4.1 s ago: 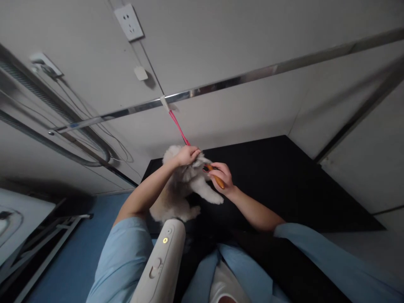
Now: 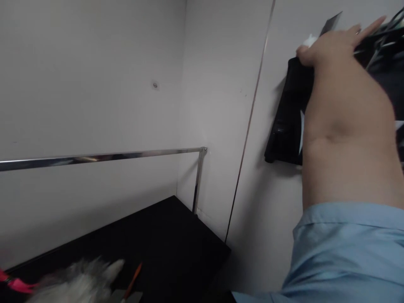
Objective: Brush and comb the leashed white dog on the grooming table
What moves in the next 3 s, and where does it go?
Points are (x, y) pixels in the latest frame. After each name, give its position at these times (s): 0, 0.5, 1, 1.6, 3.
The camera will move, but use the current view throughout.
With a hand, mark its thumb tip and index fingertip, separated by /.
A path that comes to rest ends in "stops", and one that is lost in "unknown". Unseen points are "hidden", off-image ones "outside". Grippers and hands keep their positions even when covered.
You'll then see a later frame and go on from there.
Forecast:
metal grooming comb: (331, 24) hidden hidden hidden outside

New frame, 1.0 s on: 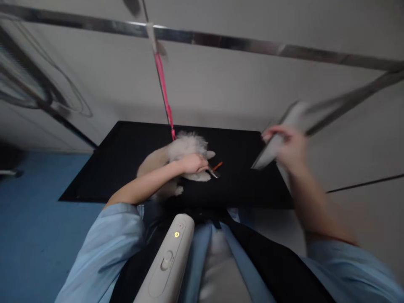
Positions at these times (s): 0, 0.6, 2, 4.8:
left hand: (210, 168)/(204, 171) (199, 143)/(193, 148) (207, 130)/(198, 132) (176, 170)/(182, 169)

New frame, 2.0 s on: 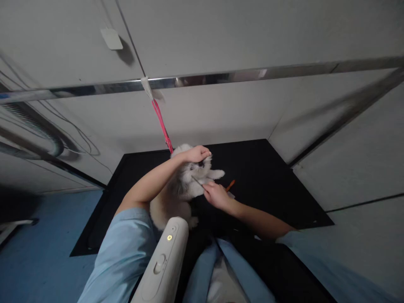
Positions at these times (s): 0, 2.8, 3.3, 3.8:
small fluffy white dog: (180, 185) (177, 194) (175, 206) (166, 208)
left hand: (211, 154)/(203, 158) (186, 198)/(192, 197) (195, 210)/(202, 209) (169, 214)/(183, 201)
right hand: (205, 190)/(203, 190) (199, 175)/(195, 177) (192, 192)/(193, 194) unknown

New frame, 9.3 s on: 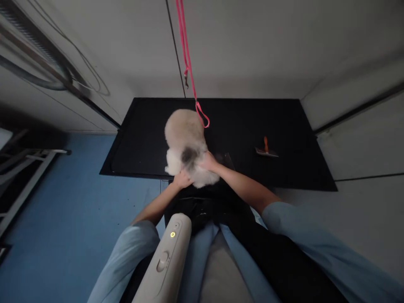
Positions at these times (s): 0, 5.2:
slicker brush with orange handle: (266, 148) (209, 181)
right hand: (195, 164)/(195, 162) (208, 176)/(209, 175)

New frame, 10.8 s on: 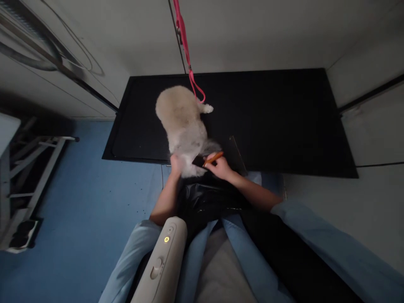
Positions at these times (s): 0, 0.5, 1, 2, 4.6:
small fluffy white dog: (184, 130) hidden hidden (190, 120) (190, 124)
slicker brush with orange handle: (207, 160) (210, 163) (219, 155) (194, 152) (205, 141)
right hand: (209, 160)/(211, 157) (211, 162)/(214, 159) (215, 156)/(216, 155) (196, 152)/(197, 150) (202, 139)/(204, 138)

